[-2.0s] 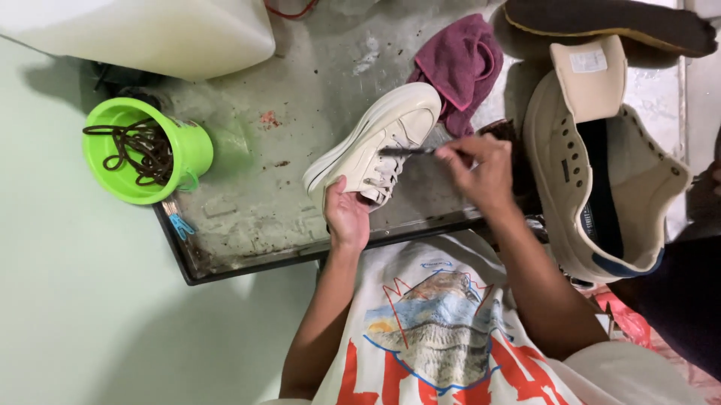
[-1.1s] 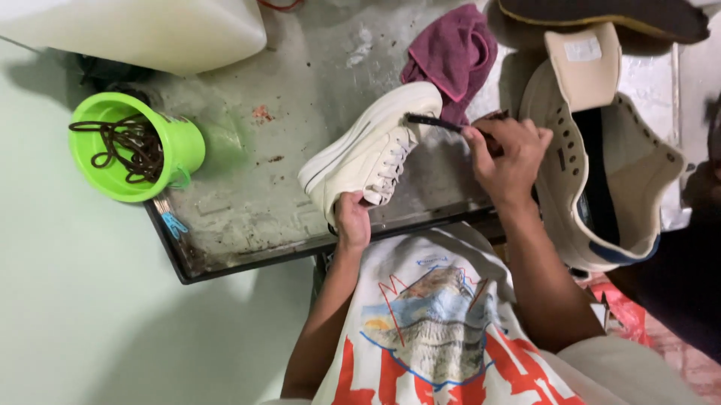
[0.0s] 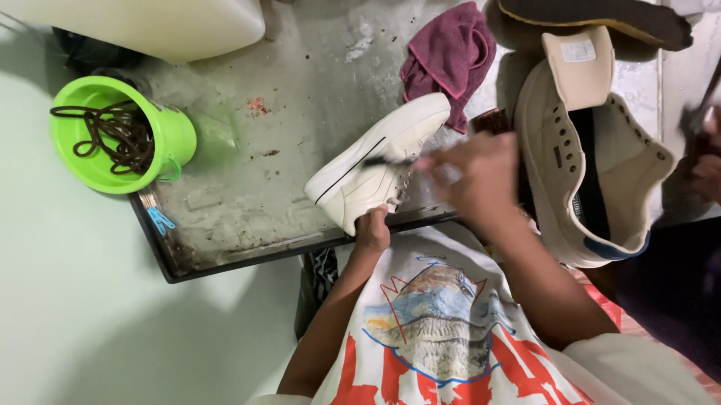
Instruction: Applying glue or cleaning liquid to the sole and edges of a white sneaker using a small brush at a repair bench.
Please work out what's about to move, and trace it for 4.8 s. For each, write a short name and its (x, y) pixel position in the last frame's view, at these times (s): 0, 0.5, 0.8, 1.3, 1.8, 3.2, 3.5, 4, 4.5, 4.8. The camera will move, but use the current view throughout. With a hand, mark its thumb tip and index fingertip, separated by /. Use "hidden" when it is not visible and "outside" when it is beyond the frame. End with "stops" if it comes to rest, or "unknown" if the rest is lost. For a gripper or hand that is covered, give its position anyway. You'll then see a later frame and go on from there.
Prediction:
white sneaker: (376, 158) (379, 157) (377, 160) (374, 154) (370, 154) (356, 117) (372, 121) (375, 119) (355, 117) (342, 107)
small black brush: (403, 163) (409, 169) (423, 162) (399, 191) (432, 161) (477, 158) (504, 173) (505, 172) (485, 166) (645, 135)
left hand: (385, 208)/(386, 215) (391, 210)/(387, 221) (390, 208)/(389, 202) (385, 201)/(389, 198) (361, 206)/(361, 178) (353, 169)/(340, 166) (311, 129)/(323, 126) (310, 136)/(330, 140) (320, 133)/(325, 130) (350, 138)/(328, 155)
right hand: (423, 162)/(426, 165) (431, 168)/(434, 172) (445, 167)/(450, 166) (413, 190)/(419, 188) (449, 165)/(452, 166) (495, 164)/(492, 167) (519, 177)/(504, 184) (521, 177)/(502, 182) (509, 179)/(499, 171) (638, 166)/(647, 144)

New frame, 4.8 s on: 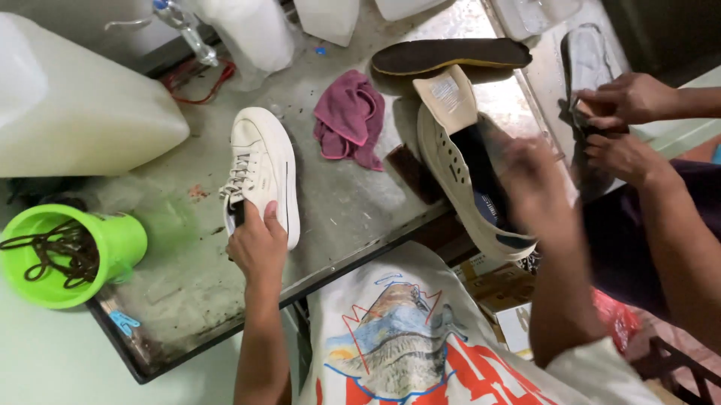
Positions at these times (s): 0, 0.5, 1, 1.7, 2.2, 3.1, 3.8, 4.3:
white sneaker: (260, 177) (269, 175) (253, 197) (241, 204) stops
small black brush: (496, 141) (544, 15) (448, 98) (275, 248) (285, 228) (276, 268) (282, 219) (278, 217)
left hand: (273, 201)/(260, 219) (287, 219)/(279, 222) (229, 227)/(230, 242) (223, 233)/(218, 244) (224, 231)/(218, 244) (227, 232)/(219, 247) (232, 233)/(219, 243) (223, 237)/(223, 249)
right hand: (502, 166)/(500, 148) (558, 25)/(545, 11) (501, 119)/(482, 111) (259, 262)/(287, 241) (269, 242)/(296, 223) (260, 276)/(284, 261) (267, 228)/(289, 208) (262, 221)/(289, 204)

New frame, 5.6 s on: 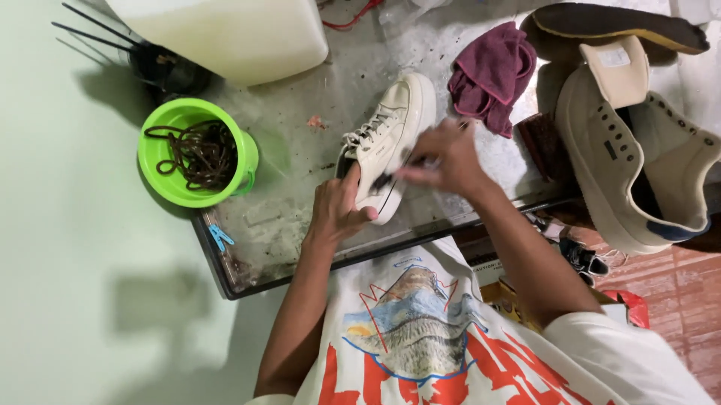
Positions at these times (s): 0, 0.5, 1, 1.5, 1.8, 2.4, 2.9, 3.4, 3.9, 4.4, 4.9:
white sneaker: (389, 144) (390, 144) (384, 165) (380, 165) (375, 162) (377, 163) (380, 167) (420, 171) (419, 177) (419, 168) (424, 140)
small black brush: (408, 168) (459, 103) (444, 137) (464, 99) (462, 107) (442, 135) (504, 118) (554, 153) (521, 177) (478, 170) (508, 136)
left hand: (380, 222)/(366, 178) (398, 217)/(357, 167) (364, 222)/(341, 187) (362, 218)/(335, 189) (358, 214)/(335, 178) (360, 214)/(333, 182) (367, 225)/(350, 185) (442, 267)/(438, 204) (397, 192)/(394, 183) (386, 179)/(385, 163) (382, 163)/(385, 150)
right hand: (396, 174)/(414, 164) (455, 102)/(476, 99) (433, 141)/(449, 132) (457, 100)/(475, 98) (455, 106)/(475, 114) (441, 131)/(460, 127) (493, 111)/(508, 127) (557, 158)/(550, 177) (504, 179)/(514, 192) (439, 196)/(465, 187) (463, 164)/(494, 157)

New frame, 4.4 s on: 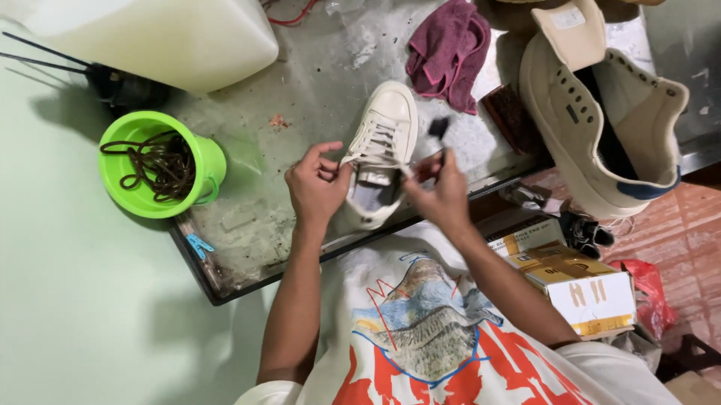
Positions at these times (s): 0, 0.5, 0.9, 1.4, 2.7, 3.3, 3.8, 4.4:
white sneaker: (381, 154) (382, 125) (382, 120) (388, 114) (396, 58) (395, 63) (386, 67) (388, 64)
small black brush: (442, 150) (466, 111) (466, 97) (477, 71) (531, 38) outside outside (438, 91)
left hand: (349, 169)/(344, 152) (343, 153)/(342, 139) (352, 151)/(343, 143) (363, 134)/(363, 128) (398, 91)/(394, 42) (388, 98)/(383, 59) (390, 96)/(379, 59) (386, 84)/(385, 43)
right hand: (407, 181)/(431, 169) (425, 146)/(454, 134) (424, 135)/(449, 128) (433, 103)/(462, 100) (536, 78)/(542, 63) outside outside (466, 131)/(447, 90)

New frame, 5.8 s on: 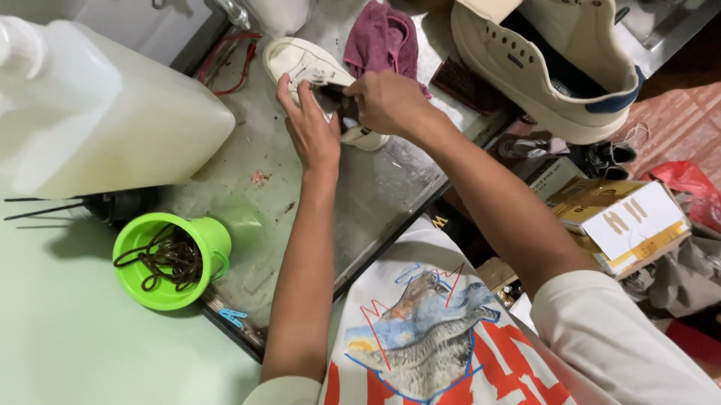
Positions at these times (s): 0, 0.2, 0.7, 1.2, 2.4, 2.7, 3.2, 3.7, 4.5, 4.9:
white sneaker: (324, 90) (320, 90) (320, 90) (320, 88) (320, 92) (322, 92) (318, 89) (319, 91) (321, 91) (321, 107)
small black brush: (341, 92) (339, 92) (333, 93) (335, 87) (342, 89) (344, 90) (337, 89) (330, 87) (450, 133) (448, 139)
left hand: (334, 112)/(308, 84) (325, 117)/(309, 85) (330, 113)/(307, 87) (332, 110)/(307, 88) (326, 111)/(309, 85) (331, 114)/(311, 87) (325, 113)/(311, 81) (317, 110)/(306, 85) (335, 118)/(314, 87) (325, 136)/(306, 105)
right hand: (364, 99)/(348, 94) (341, 102)/(327, 92) (354, 113)/(345, 103) (358, 113)/(350, 108) (344, 102)/(333, 90) (368, 105)/(358, 101) (334, 96)/(324, 86) (347, 117)/(339, 108) (466, 161)/(454, 123) (369, 64)/(392, 37)

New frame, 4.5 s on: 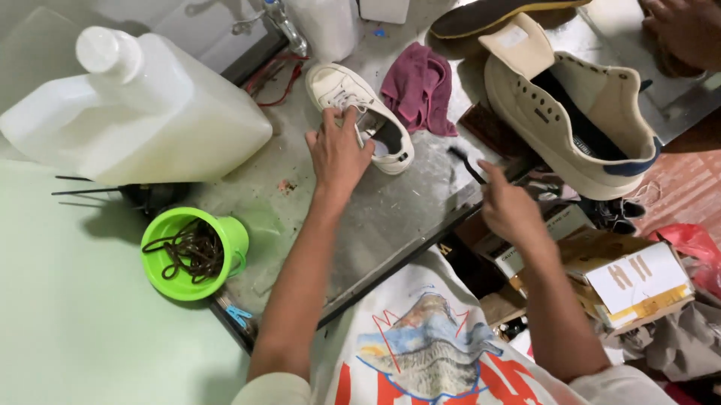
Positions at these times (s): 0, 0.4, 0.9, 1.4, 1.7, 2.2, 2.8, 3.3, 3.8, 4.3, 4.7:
white sneaker: (359, 117) (357, 132) (334, 163) (318, 170) (308, 189) (319, 205) (332, 198) (333, 195) (354, 189) (351, 183) (341, 181)
small black brush: (474, 172) (470, 178) (464, 186) stops
purple cloth: (418, 89) (415, 83) (429, 101) (389, 122) (379, 127) (344, 142) (358, 135) (360, 134) (383, 153) (422, 88) (433, 87)
left hand: (369, 143)/(354, 112) (356, 158)/(344, 128) (357, 187)/(331, 163) (360, 198)/(336, 170) (350, 198)/(335, 175) (341, 225)/(265, 194) (345, 223)/(284, 199) (350, 220)/(279, 196) (360, 211)/(293, 173) (370, 187)/(327, 163) (331, 198)/(343, 181)
right hand: (486, 201)/(480, 164) (407, 98)/(431, 77) (451, 88)/(444, 89) (363, 193)/(346, 187) (373, 190)/(372, 190) (329, 221)/(333, 218) (366, 194)/(358, 196) (363, 199)/(352, 201) (429, 160)/(369, 174) (385, 174)/(368, 149) (356, 152)/(347, 144)

